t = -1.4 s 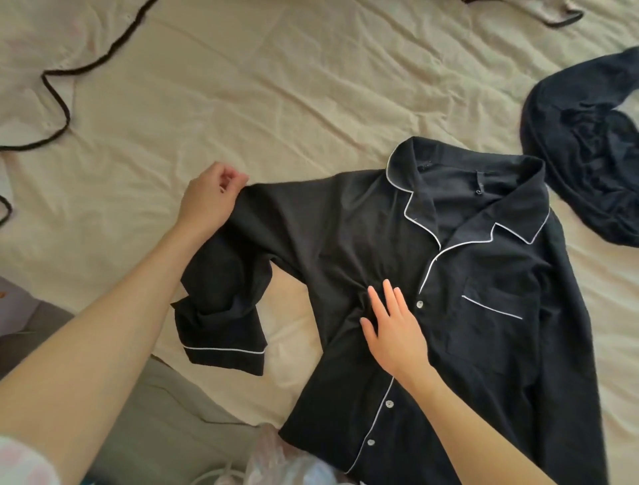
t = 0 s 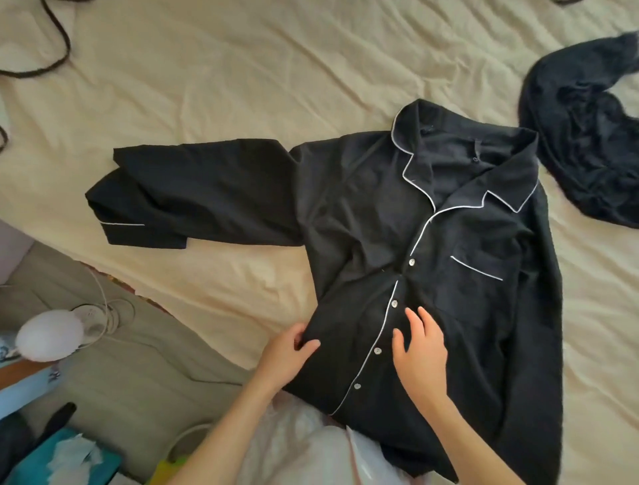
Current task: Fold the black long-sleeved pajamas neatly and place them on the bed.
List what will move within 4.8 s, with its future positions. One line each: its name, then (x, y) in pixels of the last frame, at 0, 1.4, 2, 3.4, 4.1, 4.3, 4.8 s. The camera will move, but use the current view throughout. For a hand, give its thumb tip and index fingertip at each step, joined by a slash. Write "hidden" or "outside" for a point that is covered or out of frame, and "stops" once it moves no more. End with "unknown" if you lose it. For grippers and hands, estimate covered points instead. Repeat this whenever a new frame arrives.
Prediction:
black pajama shirt with white piping: (419, 275) (433, 331) (431, 338) (425, 318) (525, 399) (529, 401) (432, 340)
left hand: (317, 338)/(315, 334) (279, 399)/(284, 384) (241, 431)/(238, 415) (427, 453)/(437, 417) outside/(603, 474) (584, 450)/(577, 434) (306, 374)/(294, 359)
right hand: (398, 331)/(410, 311) (545, 468)/(529, 477) outside outside outside outside (530, 403)/(500, 392)

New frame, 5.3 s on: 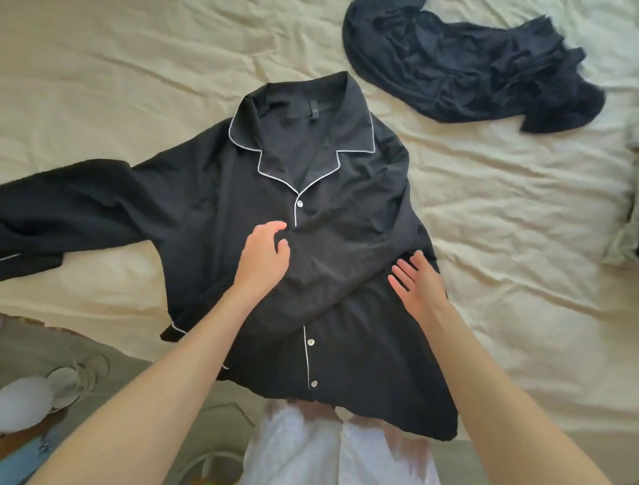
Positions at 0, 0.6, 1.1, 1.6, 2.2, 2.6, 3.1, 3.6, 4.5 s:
black pajama shirt with white piping: (305, 260) (322, 253) (348, 237) (351, 236) (349, 239) (329, 244) (300, 257) (269, 249) (247, 248)
left hand: (281, 237)/(282, 220) (397, 145)/(399, 151) (425, 139)/(425, 146) (424, 125)/(426, 130) (349, 209)/(344, 192) (275, 273)/(265, 275) (131, 291)/(136, 284) (5, 245)/(23, 255) (159, 292)/(167, 289)
right hand: (412, 252)/(405, 260) (430, 224)/(423, 223) (459, 228)/(446, 227) (458, 228)/(451, 223) (416, 255)/(410, 260) (336, 311)/(342, 316) (270, 298)/(297, 268) (134, 280)/(145, 251) (209, 253)/(191, 261)

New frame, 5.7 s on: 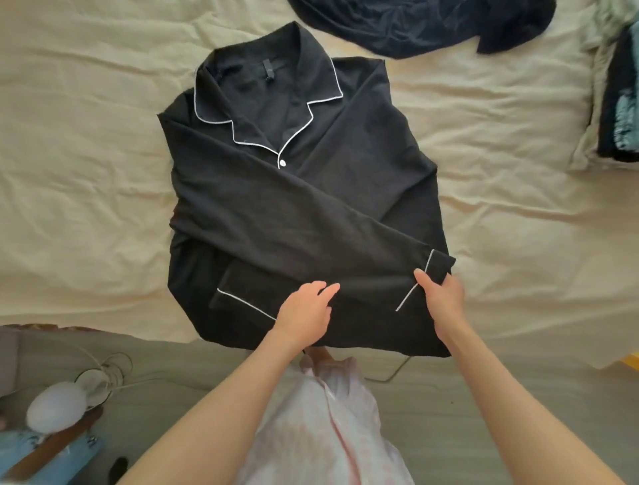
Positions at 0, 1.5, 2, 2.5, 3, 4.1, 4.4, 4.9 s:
black pajama shirt with white piping: (305, 205) (306, 234) (312, 251) (330, 289) (311, 238) (284, 143) (293, 168) (297, 164)
left hand: (329, 302)/(336, 275) (245, 386)/(235, 380) (244, 426)/(244, 419) (229, 473)/(232, 450) (124, 265)/(126, 263) (175, 238)/(178, 244) (184, 269)/(181, 271) (173, 244)/(166, 247)
right hand: (416, 270)/(416, 269) (430, 335)/(452, 328) (451, 359)/(451, 352) (504, 386)/(493, 372) (531, 209)/(525, 217) (426, 172)/(420, 177) (434, 204)/(435, 209) (325, 242)/(319, 214)

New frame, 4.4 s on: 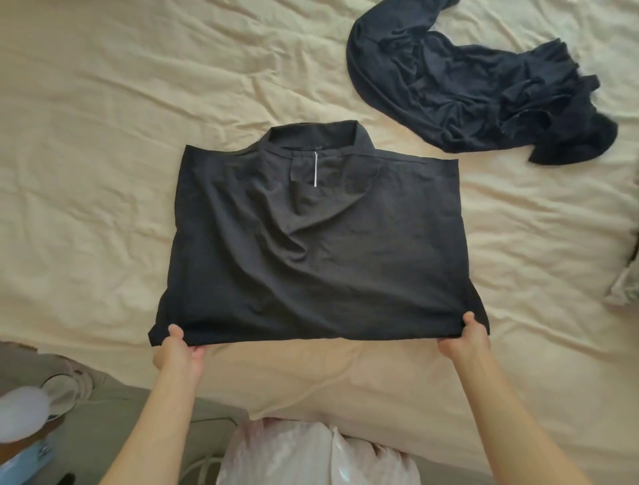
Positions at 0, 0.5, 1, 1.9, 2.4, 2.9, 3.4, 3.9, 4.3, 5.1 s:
black pajama shirt with white piping: (319, 240) (325, 244) (402, 241) (407, 263) (435, 307) (397, 262) (395, 263) (392, 264) (401, 268) outside
left hand: (183, 326)/(180, 323) (179, 310)/(170, 311) (457, 320)/(458, 300) (343, 345)/(365, 316) (360, 324)/(373, 311) (377, 270)/(379, 237) (371, 249)/(371, 221) (336, 243)/(336, 242) (343, 241)/(341, 235) outside/(538, 453)
right hand: (458, 311)/(457, 312) (337, 330)/(336, 298) (513, 291)/(465, 284) (459, 340)/(458, 336) (529, 331)/(515, 342) (406, 260)/(409, 229) (428, 256)/(436, 236) (460, 248)/(450, 261) (466, 262)/(458, 259) outside

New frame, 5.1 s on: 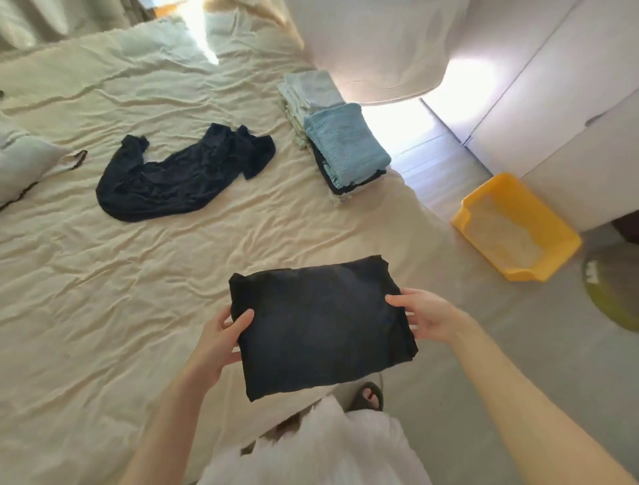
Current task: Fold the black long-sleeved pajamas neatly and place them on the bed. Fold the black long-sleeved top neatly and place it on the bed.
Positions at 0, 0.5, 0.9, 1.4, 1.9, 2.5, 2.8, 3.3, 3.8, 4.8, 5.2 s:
black pajama shirt with white piping: (319, 325) (518, 318) (588, 266) (581, 159) (516, 84) (381, 34) (335, 44) (323, 82) (324, 77) (311, 96) (311, 96)
left hand: (252, 308)/(250, 297) (469, 288)/(456, 278) (549, 243)/(525, 237) (547, 142)/(530, 141) (498, 75)/(488, 73) (375, 44)/(365, 52) (333, 62)/(326, 72) (323, 98)/(321, 112) (328, 85)/(316, 89) (412, 84)/(399, 97) (564, 174)/(564, 195)
right hand: (384, 301)/(379, 297) (602, 311)/(587, 305) outside outside/(628, 124) (546, 37)/(536, 42) outside outside (306, 51)/(306, 53) (302, 48)/(291, 50) (390, 78)/(374, 84) (516, 157)/(497, 172)

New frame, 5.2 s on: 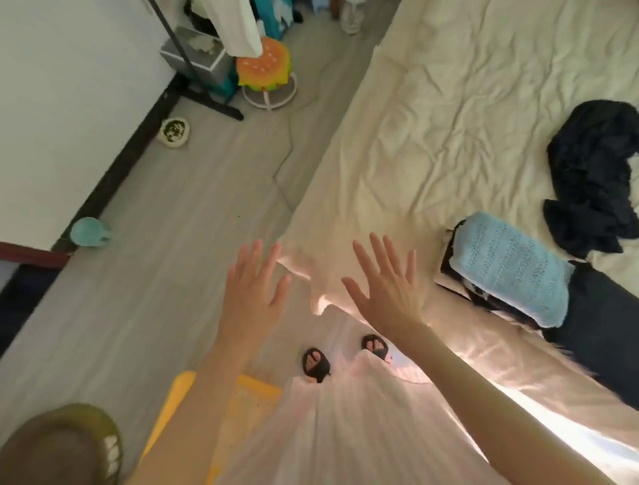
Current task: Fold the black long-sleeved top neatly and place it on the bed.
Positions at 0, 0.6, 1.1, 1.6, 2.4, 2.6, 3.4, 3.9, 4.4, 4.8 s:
black long-sleeved top: (594, 180) (594, 180) (594, 180) (594, 180) (594, 180) (594, 180) (555, 149) (522, 112) (520, 37) outside
left hand: (283, 273)/(275, 241) (188, 74)/(184, 45) outside outside (494, 20)/(513, 24) (497, 67)/(517, 69) (484, 84)/(505, 87) (464, 59)/(471, 78) outside outside
right hand: (343, 276)/(354, 240) (258, 115)/(279, 90) (252, 15)/(281, 1) outside (522, 58)/(542, 68) (528, 99)/(543, 110) (487, 101)/(482, 102) (460, 70)/(459, 75) (484, 17)/(469, 35) outside

